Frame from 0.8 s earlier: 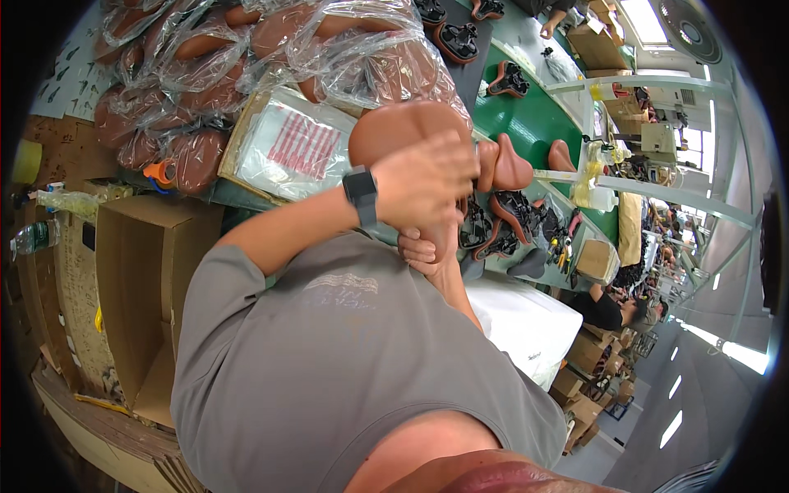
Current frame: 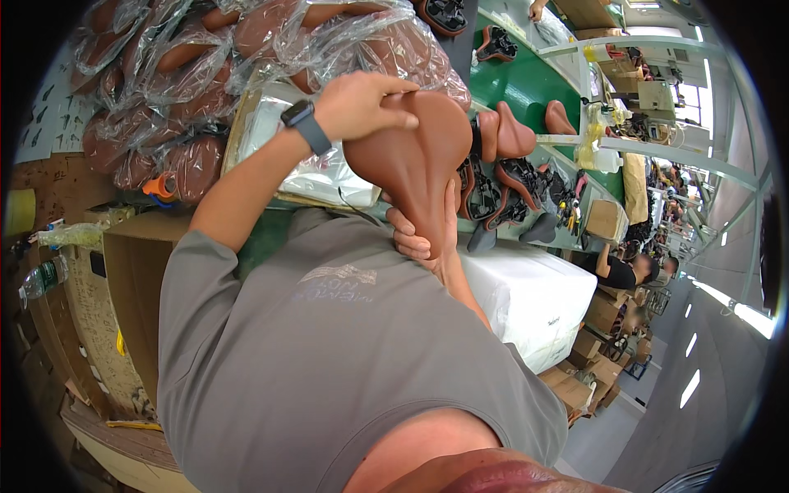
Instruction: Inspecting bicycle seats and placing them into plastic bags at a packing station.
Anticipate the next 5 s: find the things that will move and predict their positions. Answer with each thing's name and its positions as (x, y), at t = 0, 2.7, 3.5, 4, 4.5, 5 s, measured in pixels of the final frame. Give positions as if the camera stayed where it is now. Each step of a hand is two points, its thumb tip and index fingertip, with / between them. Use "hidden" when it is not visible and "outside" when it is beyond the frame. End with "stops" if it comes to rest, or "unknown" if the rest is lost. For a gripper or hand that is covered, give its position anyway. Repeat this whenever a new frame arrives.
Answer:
brown bicycle seat: (413, 160) (439, 210) (401, 179) (404, 198) (379, 101) (198, 1)
clear plastic bag: (296, 154) (309, 142) (349, 204) (389, 250) (380, 95) (197, 1)
left hand: (413, 131)/(416, 82) (361, 156)/(359, 157) (354, 221)/(360, 223) (348, 202)/(353, 201) (363, 222)/(324, 166) (224, 27)/(210, 46)
right hand: (459, 179)/(389, 191) (437, 236)/(429, 235) (397, 208)/(389, 203) (418, 235)/(416, 192) (360, 183)/(370, 144) (346, 172)/(355, 140)

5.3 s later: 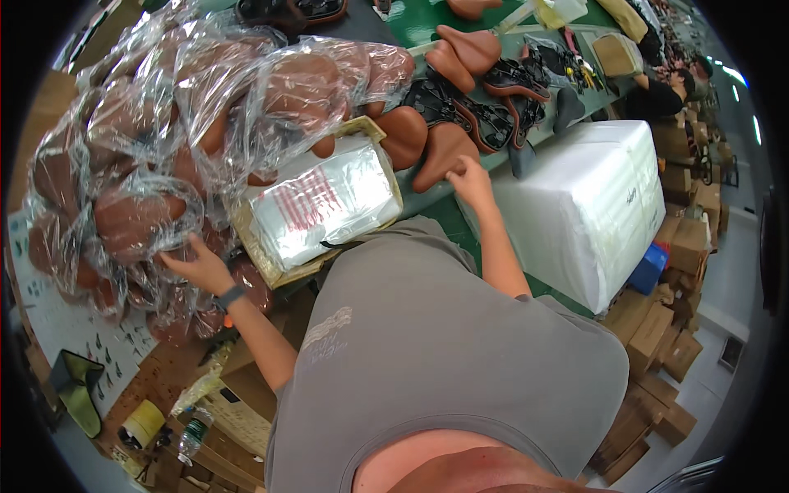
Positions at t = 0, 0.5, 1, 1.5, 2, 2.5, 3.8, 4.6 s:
brown bicycle seat: hidden (309, 28) (305, 19) (491, 64) (499, 78) (545, 127) (419, 196) (309, 417)
clear plastic bag: (318, 201) (318, 201) (318, 201) (318, 201) (318, 201) (317, 194) (325, 222) (312, 363)
left hand: (192, 233)/(162, 249) (367, 250)/(351, 232) (367, 209)/(353, 194) (455, 119)/(437, 75) (529, 161)/(521, 103) (369, 145)/(359, 151) (365, 243)/(360, 244) (322, 438)/(320, 435)
right hand: (446, 172)/(457, 155) (366, 43)/(371, 23) (323, 35)/(315, 17) (511, 58)/(486, 53) (520, 103)/(473, 102) (535, 174)/(525, 159) (439, 214)/(419, 209) (344, 387)/(330, 373)

